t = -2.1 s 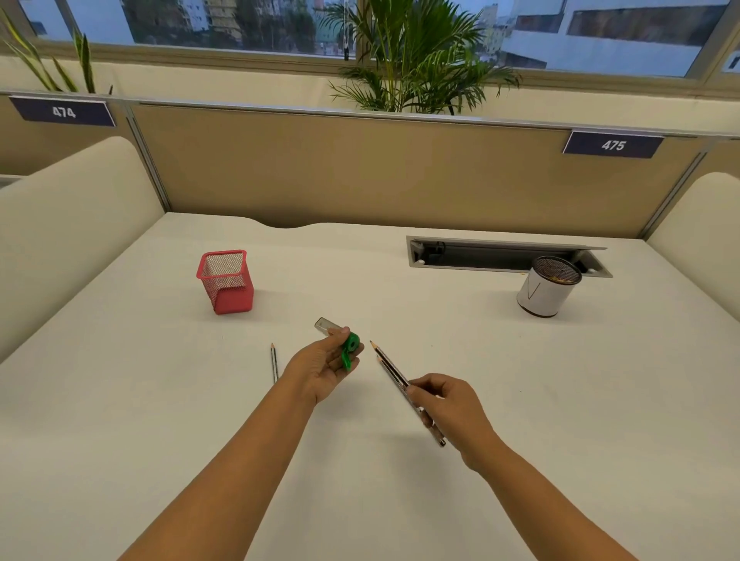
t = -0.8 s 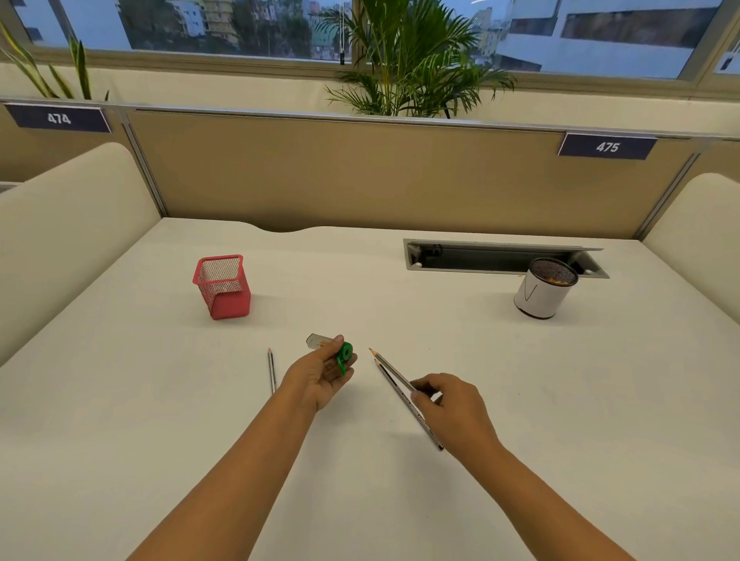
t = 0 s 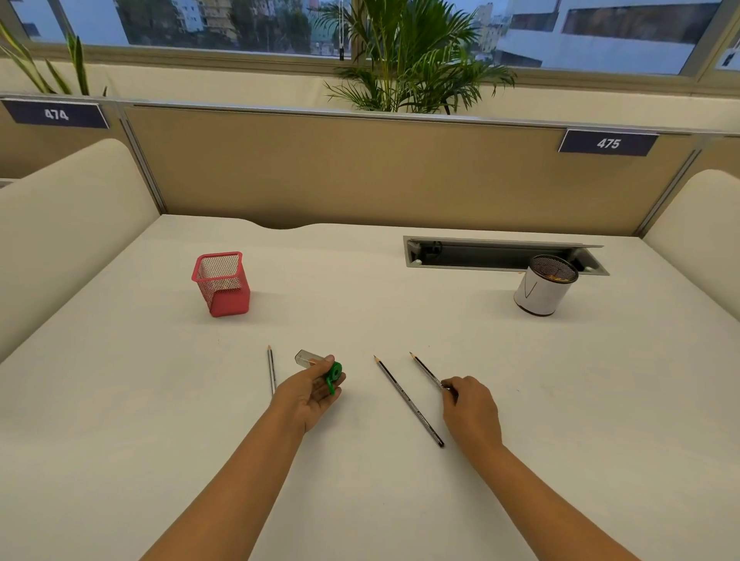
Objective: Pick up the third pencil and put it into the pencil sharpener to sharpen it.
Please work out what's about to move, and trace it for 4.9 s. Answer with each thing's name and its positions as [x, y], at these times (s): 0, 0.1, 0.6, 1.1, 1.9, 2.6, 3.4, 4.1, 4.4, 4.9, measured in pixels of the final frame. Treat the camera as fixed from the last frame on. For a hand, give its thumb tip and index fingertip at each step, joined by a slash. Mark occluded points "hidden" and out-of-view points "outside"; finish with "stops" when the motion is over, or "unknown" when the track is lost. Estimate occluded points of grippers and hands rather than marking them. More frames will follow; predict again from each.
black and silver striped pencil: [272, 375] [272, 375] [272, 375] [272, 375] [300, 373] [314, 388] [318, 382] [315, 378] [311, 394] [311, 374]
clear pencil sharpener body: [311, 361] [310, 361] [298, 363] [228, 374] [232, 365] [279, 357] [285, 343] [277, 348] [283, 337] [276, 341]
green pencil sharpener lid: [334, 371] [333, 372] [322, 374] [254, 382] [256, 374] [301, 375] [305, 363] [300, 364] [299, 358] [297, 358]
left hand: [338, 362]/[335, 367] [337, 363]/[333, 368] [326, 362]/[322, 367] [259, 371]/[256, 376] [259, 364]/[256, 369] [307, 365]/[304, 368] [312, 354]/[308, 356] [308, 352]/[301, 356] [305, 352]/[302, 351] [305, 347]/[299, 351]
right hand: [451, 388]/[444, 383] [449, 388]/[443, 385] [497, 360]/[484, 352] [296, 384]/[296, 376] [319, 380]/[316, 375] [332, 391]/[335, 402] [331, 383]/[334, 397] [326, 376]/[333, 385] [314, 380]/[311, 393] [325, 379]/[332, 390]

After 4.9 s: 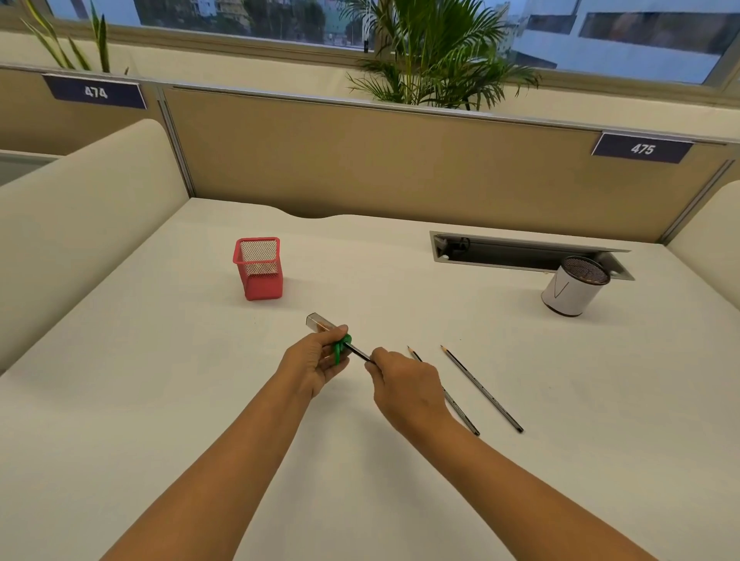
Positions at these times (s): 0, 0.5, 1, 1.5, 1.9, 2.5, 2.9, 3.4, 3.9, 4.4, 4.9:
black and silver striped pencil: [365, 357] [364, 361] [371, 371] [361, 357] [360, 356] [371, 369] [365, 355] [384, 376] [384, 362] [370, 368] [362, 368]
clear pencil sharpener body: [323, 325] [318, 326] [327, 323] [325, 328] [324, 324] [332, 323] [327, 324] [308, 314] [294, 325] [286, 330] [285, 331]
green pencil sharpener lid: [342, 342] [337, 342] [343, 343] [343, 345] [341, 343] [347, 343] [345, 343] [328, 330] [316, 339] [309, 343] [306, 345]
left hand: [350, 332]/[344, 336] [345, 332]/[340, 336] [349, 336]/[344, 338] [351, 336]/[346, 340] [348, 334]/[343, 338] [353, 335]/[349, 338] [350, 333]/[344, 337] [330, 320]/[328, 322] [317, 332]/[316, 332] [310, 336]/[310, 336] [309, 337]/[307, 339]
right hand: [371, 364]/[377, 375] [360, 358]/[368, 358] [364, 364]/[364, 372] [368, 362]/[367, 372] [359, 358]/[366, 359] [363, 361]/[361, 371] [364, 361]/[368, 367] [371, 367]/[368, 374] [386, 373]/[385, 374] [378, 374]/[373, 377] [376, 371]/[376, 377]

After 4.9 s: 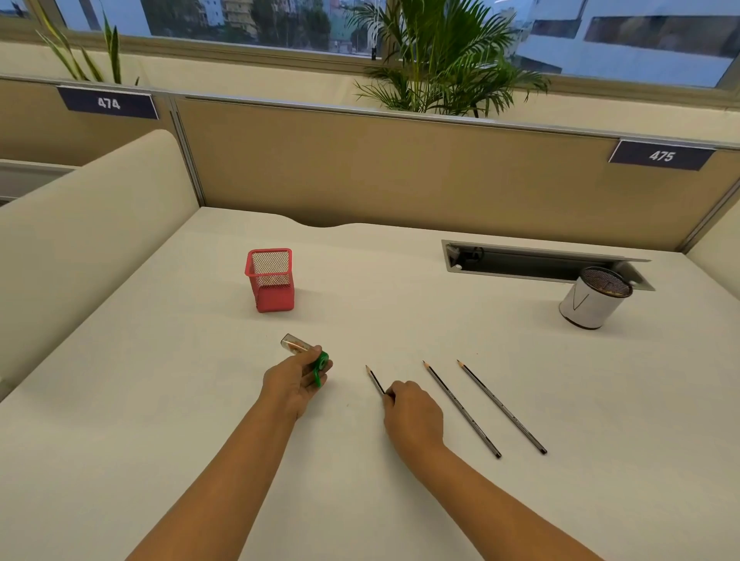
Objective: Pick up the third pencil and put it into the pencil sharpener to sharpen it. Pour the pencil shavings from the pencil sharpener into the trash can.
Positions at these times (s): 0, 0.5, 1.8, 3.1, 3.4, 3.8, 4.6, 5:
black and silver striped pencil: [383, 391] [364, 381] [373, 399] [386, 408] stops
clear pencil sharpener body: [298, 346] [310, 349] [331, 338] [302, 343] [359, 345] [426, 376] [557, 380] [580, 387]
green pencil sharpener lid: [320, 361] [331, 360] [347, 361] [327, 354] [384, 356] [457, 389] [594, 374] [603, 379]
left hand: [323, 353]/[321, 354] [333, 350]/[333, 355] [349, 354]/[350, 356] [328, 344]/[330, 348] [388, 340]/[393, 357] [460, 381]/[464, 390] [597, 380]/[589, 378] [606, 390]/[589, 381]
right hand: [392, 388]/[392, 394] [378, 376]/[374, 378] [365, 384]/[358, 392] [468, 353]/[457, 348] [378, 396]/[404, 339] [464, 384]/[461, 371] [595, 379]/[584, 360] [602, 378]/[586, 361]

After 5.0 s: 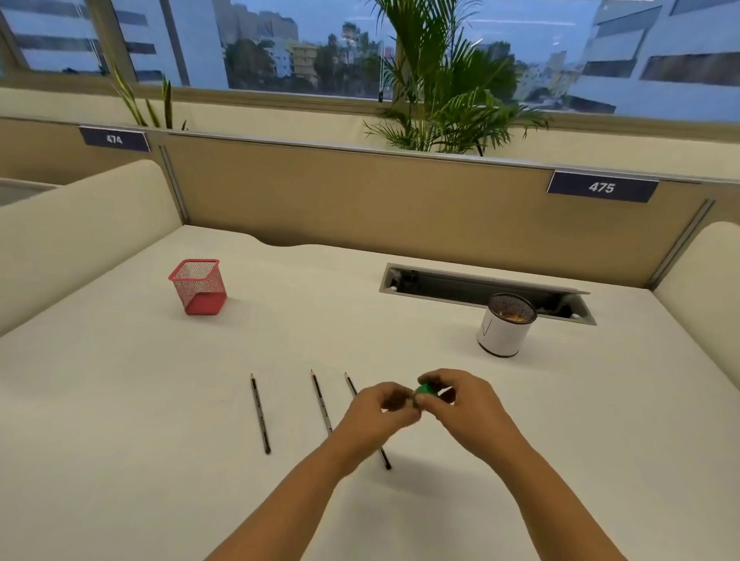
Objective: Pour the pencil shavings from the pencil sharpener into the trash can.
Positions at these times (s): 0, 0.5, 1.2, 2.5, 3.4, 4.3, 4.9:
clear pencil sharpener body: [402, 398] [405, 393] [409, 386] [508, 293] [510, 282] [520, 286] [520, 287]
green pencil sharpener lid: [424, 392] [424, 389] [423, 385] [527, 292] [535, 293] [536, 291] [540, 296]
left hand: [421, 402]/[418, 394] [429, 398]/[428, 408] [429, 392]/[429, 389] [497, 295]/[506, 273] [505, 269]/[499, 260] [515, 258]/[499, 252] [500, 301]/[484, 273]
right hand: [418, 389]/[415, 374] [418, 392]/[417, 394] [424, 370]/[425, 362] [528, 296]/[526, 279] [540, 285]/[535, 290] [514, 285]/[522, 283] [511, 287]/[524, 282]

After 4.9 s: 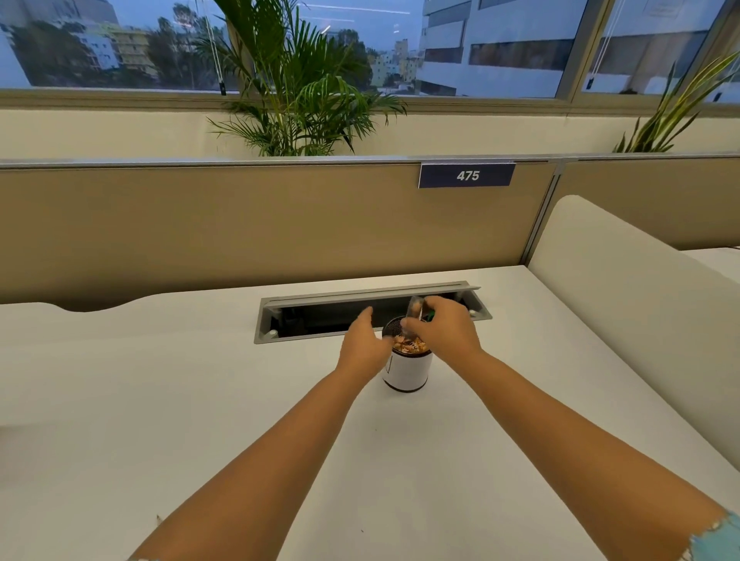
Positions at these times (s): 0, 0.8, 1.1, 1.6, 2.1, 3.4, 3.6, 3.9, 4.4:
clear pencil sharpener body: [413, 312] [431, 315] [422, 314] [406, 308] [411, 300] [401, 286] [408, 303] [410, 296] [390, 300]
green pencil sharpener lid: [435, 319] [443, 326] hidden hidden hidden [427, 349] [441, 334] [447, 314] [425, 304]
left hand: [394, 335]/[371, 302] [420, 352]/[388, 318] [396, 323]/[389, 292] [403, 300]/[404, 302] [417, 304]/[412, 293] [405, 294]/[391, 261] [410, 317]/[407, 295] [412, 306]/[407, 283] [400, 306]/[385, 290]
right hand: [403, 316]/[416, 304] [419, 319]/[433, 302] [418, 303]/[438, 299] [426, 288]/[420, 288] [393, 344]/[401, 297] [403, 346]/[411, 312] [427, 331]/[435, 311] [428, 310]/[434, 292] [422, 310]/[416, 288]

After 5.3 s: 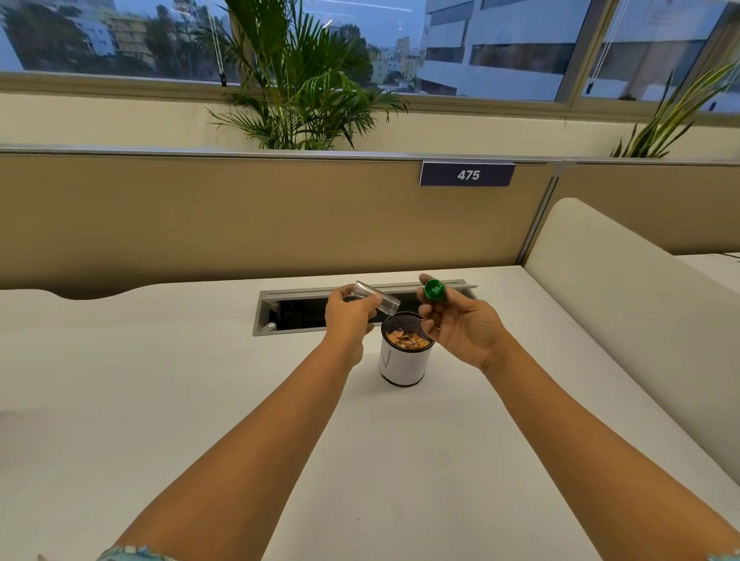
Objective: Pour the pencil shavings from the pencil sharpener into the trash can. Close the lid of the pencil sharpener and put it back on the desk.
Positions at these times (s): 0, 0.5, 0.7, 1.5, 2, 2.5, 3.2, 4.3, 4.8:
clear pencil sharpener body: [376, 297] [380, 305] [380, 305] [341, 352] [299, 423] [274, 453] [238, 496] [181, 531] [264, 467]
green pencil sharpener lid: [435, 290] [428, 290] [428, 287] [397, 355] [342, 432] [311, 458] [270, 490] [195, 495] [260, 436]
left hand: [380, 298]/[356, 287] [385, 310]/[364, 290] [384, 311]/[363, 291] [344, 354]/[330, 343] [305, 431]/[290, 410] [283, 460]/[270, 439] [259, 504]/[264, 471] [186, 517]/[195, 499] [180, 500]/[195, 490]
right hand: [438, 290]/[418, 278] [436, 287]/[409, 278] [422, 285]/[425, 278] [401, 362]/[408, 339] [344, 442]/[346, 410] [312, 473]/[313, 435] [275, 470]/[271, 477] outside/[231, 481] [248, 486]/[269, 473]

